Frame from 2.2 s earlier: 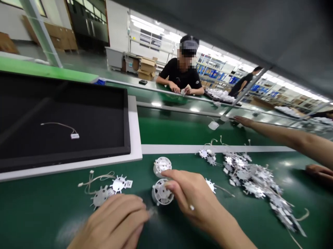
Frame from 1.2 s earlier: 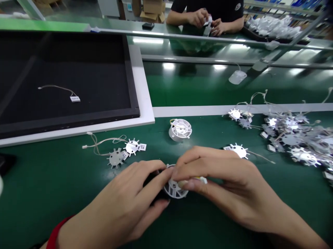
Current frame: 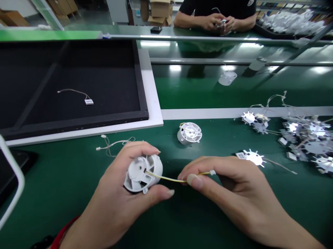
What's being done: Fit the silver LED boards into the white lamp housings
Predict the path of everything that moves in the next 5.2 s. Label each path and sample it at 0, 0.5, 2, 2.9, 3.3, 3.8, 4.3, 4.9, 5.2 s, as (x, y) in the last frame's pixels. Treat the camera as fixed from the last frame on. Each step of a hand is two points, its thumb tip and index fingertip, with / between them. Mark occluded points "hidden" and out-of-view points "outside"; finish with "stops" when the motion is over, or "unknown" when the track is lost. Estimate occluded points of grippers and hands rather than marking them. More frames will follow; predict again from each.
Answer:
white round lamp housing: (143, 174) (147, 185) (161, 185) hidden hidden hidden hidden hidden hidden
silver star-shaped LED board: (253, 158) (253, 158) (197, 182) (184, 201) (182, 199) (172, 190) (167, 190) (168, 191) (172, 191)
left hand: (169, 181)/(157, 154) (164, 186)/(165, 175) (164, 189)/(166, 166) (168, 185)/(166, 177) (191, 225)/(186, 193) (172, 198)/(170, 175) (168, 190)/(170, 183) (181, 201)/(172, 191) (178, 194)/(177, 183)
right hand: (181, 174)/(182, 190) (170, 197)/(183, 214) (194, 193)/(179, 172) (179, 213)/(170, 194) (187, 219)/(169, 195) (183, 197)/(177, 179) (178, 191)/(168, 186) (180, 189)/(172, 198) (176, 190)/(170, 205)

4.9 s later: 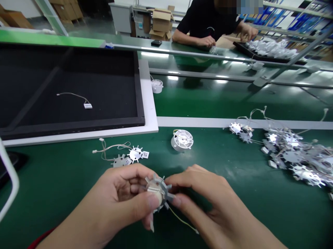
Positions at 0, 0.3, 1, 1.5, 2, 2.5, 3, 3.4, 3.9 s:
white round lamp housing: hidden hidden (155, 200) (154, 194) (158, 191) (159, 190) stops
silver star-shaped LED board: (159, 192) (163, 192) (163, 190) (177, 176) (165, 190) (160, 191) stops
left hand: (171, 202)/(163, 193) (169, 196)/(168, 186) (166, 195)/(166, 185) (146, 203)/(163, 171) (161, 200)/(164, 176) (150, 191)/(163, 178) (152, 192)/(165, 175) (151, 192)/(170, 181) (152, 189)/(170, 186)
right hand: (171, 192)/(163, 200) (167, 193)/(161, 207) (166, 196)/(166, 214) (181, 178)/(189, 202) (167, 195)/(181, 218) (170, 189)/(178, 203) (170, 189)/(178, 204) (180, 187)/(174, 199) (189, 189)/(187, 207)

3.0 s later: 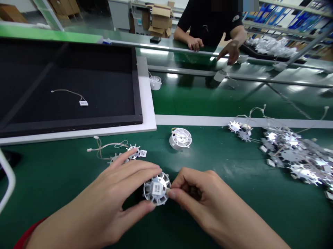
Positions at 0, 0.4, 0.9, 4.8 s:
white round lamp housing: (157, 188) (157, 188) (158, 188) (194, 57)
left hand: (149, 192)/(163, 174) (149, 192)/(167, 181) (149, 189)/(168, 185) (144, 184)/(151, 160)
right hand: (168, 188)/(176, 204) (178, 187)/(172, 198) (187, 189)/(184, 206) (182, 142)/(167, 122)

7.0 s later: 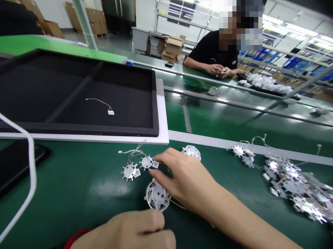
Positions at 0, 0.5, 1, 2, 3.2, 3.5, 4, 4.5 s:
silver star-shaped LED board: (147, 163) (168, 153) (176, 187) (176, 184) (179, 202) (175, 202) (176, 215) (173, 217)
left hand: (184, 244)/outside (161, 217)/(155, 243) (179, 216)/(175, 173) (176, 192)/(168, 165) (179, 211)/(181, 192) (181, 218)/(183, 188) (179, 222)/(182, 191) (184, 237)/(185, 204)
right hand: (153, 170)/(153, 166) (171, 144)/(175, 158) (187, 169)/(187, 186) (184, 197)/(177, 190) (188, 194)/(176, 208) (189, 197)/(178, 212) (187, 205)/(180, 221) (185, 207)/(180, 225)

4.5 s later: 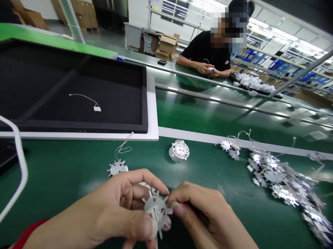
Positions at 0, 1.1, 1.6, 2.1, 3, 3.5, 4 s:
silver star-shaped LED board: (157, 211) (157, 203) (157, 191) (154, 187) (146, 189) (147, 191) (147, 192)
left hand: (161, 228)/(167, 197) (160, 198)/(167, 181) (162, 195)/(160, 185) (157, 200)/(162, 174) (148, 197)/(150, 184) (150, 200)/(154, 184) (148, 197)/(158, 189)
right hand: (169, 200)/(163, 217) (174, 194)/(166, 212) (164, 194)/(158, 209) (162, 186)/(162, 204) (159, 191)/(160, 204) (168, 195)/(164, 213) (172, 193)/(166, 213)

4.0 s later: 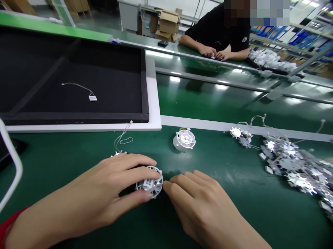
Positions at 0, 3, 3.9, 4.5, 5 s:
white round lamp housing: (150, 183) (192, 69) (195, 67) stops
white round lamp housing: hidden hidden hidden (203, 110) (150, 176)
right hand: (176, 184)/(171, 203) (189, 71)/(193, 67) unknown

